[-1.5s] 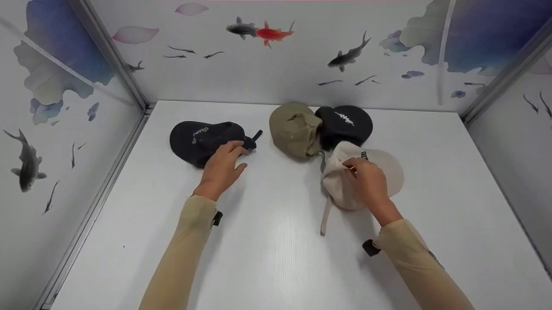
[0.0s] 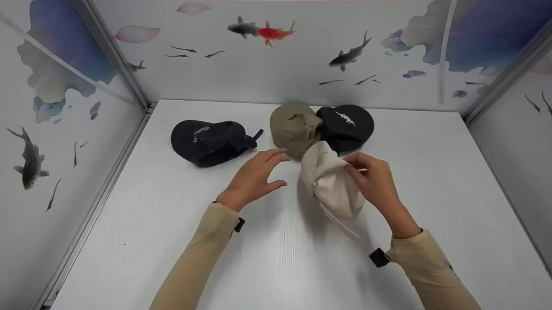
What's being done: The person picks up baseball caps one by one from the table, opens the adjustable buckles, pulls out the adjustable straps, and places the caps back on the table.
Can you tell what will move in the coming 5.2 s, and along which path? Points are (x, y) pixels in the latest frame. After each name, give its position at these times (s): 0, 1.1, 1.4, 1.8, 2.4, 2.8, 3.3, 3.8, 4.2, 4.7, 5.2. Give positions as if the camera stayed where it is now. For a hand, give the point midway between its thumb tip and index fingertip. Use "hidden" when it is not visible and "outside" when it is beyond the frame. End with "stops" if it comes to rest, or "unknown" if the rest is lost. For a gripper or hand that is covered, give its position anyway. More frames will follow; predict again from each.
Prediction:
cream baseball cap: (333, 181) (321, 187) (321, 186) (322, 184) (322, 182) (321, 180) (319, 177) (317, 173) (317, 173) (318, 171) (322, 170)
left hand: (291, 172) (304, 191) (303, 187) (304, 185) (304, 175) (303, 171) (301, 169) (301, 167) (301, 167) (301, 163) (309, 176)
right hand: (347, 165) (334, 173) (336, 171) (340, 168) (342, 164) (346, 164) (330, 180) (326, 188) (327, 190) (330, 186) (332, 183)

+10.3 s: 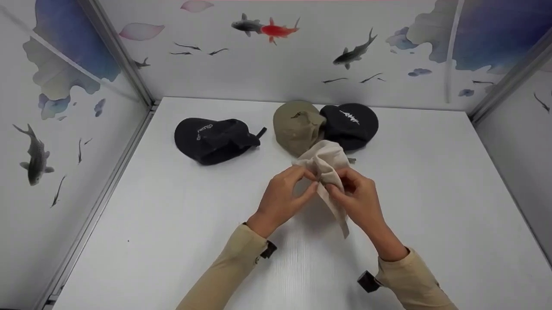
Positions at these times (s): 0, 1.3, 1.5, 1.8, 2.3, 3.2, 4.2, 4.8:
cream baseball cap: (325, 171) (322, 171) (323, 171) (321, 171) (319, 171) (319, 171) (317, 173) (314, 175)
left hand: (319, 182) (317, 174) (317, 173) (314, 173) (312, 173) (310, 180) (299, 177) (291, 171)

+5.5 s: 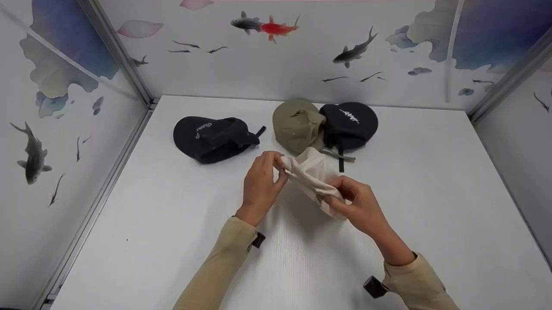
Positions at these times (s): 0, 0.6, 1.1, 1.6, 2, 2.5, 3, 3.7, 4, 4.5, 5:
cream baseball cap: (314, 177) (313, 175) (313, 174) (314, 173) (314, 173) (312, 175) (311, 178) (313, 180) (315, 180) (322, 188) (331, 200)
left hand: (285, 167) (287, 172) (287, 174) (285, 171) (283, 170) (282, 167) (281, 168) (281, 171) (287, 173) (293, 178) (294, 179)
right hand: (328, 195) (333, 191) (334, 191) (336, 189) (336, 190) (334, 193) (331, 197) (333, 200) (341, 184) (332, 182) (344, 179)

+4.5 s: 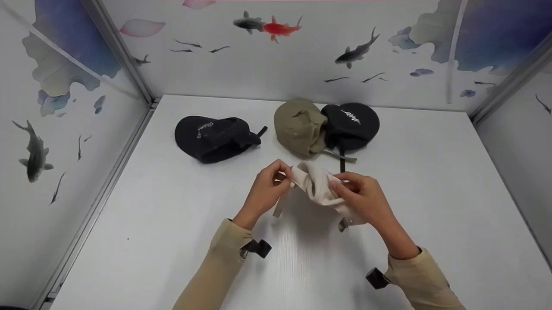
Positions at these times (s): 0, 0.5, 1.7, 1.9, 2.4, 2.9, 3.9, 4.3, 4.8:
cream baseball cap: (323, 189) (332, 201) (398, 176) (398, 179) (397, 178) (401, 168) (402, 163) stops
left hand: (294, 178) (295, 180) (293, 164) (295, 162) (297, 160) (302, 155) (314, 137) (317, 130) (323, 129)
right hand: (334, 183) (345, 180) (413, 153) (416, 157) (421, 164) (426, 163) stops

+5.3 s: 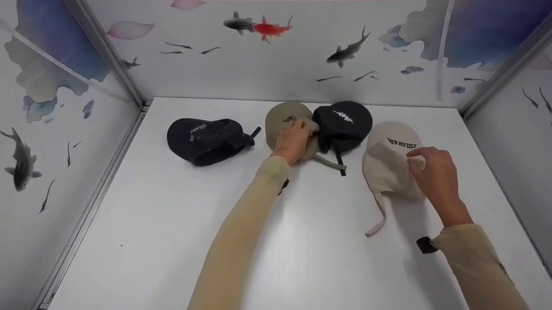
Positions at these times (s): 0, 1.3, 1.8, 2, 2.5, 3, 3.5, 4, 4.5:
olive baseball cap: (292, 130) (298, 153) (303, 161) (305, 164) (309, 169) (307, 170) (308, 165) (312, 154) (309, 151)
left hand: (311, 137) (303, 134) (308, 140) (310, 143) (314, 146) (314, 148) (314, 144) (306, 141) (298, 160)
right hand: (412, 159) (375, 162) (347, 168) (338, 172) (322, 185) (323, 186) (325, 183) (329, 175) (328, 170)

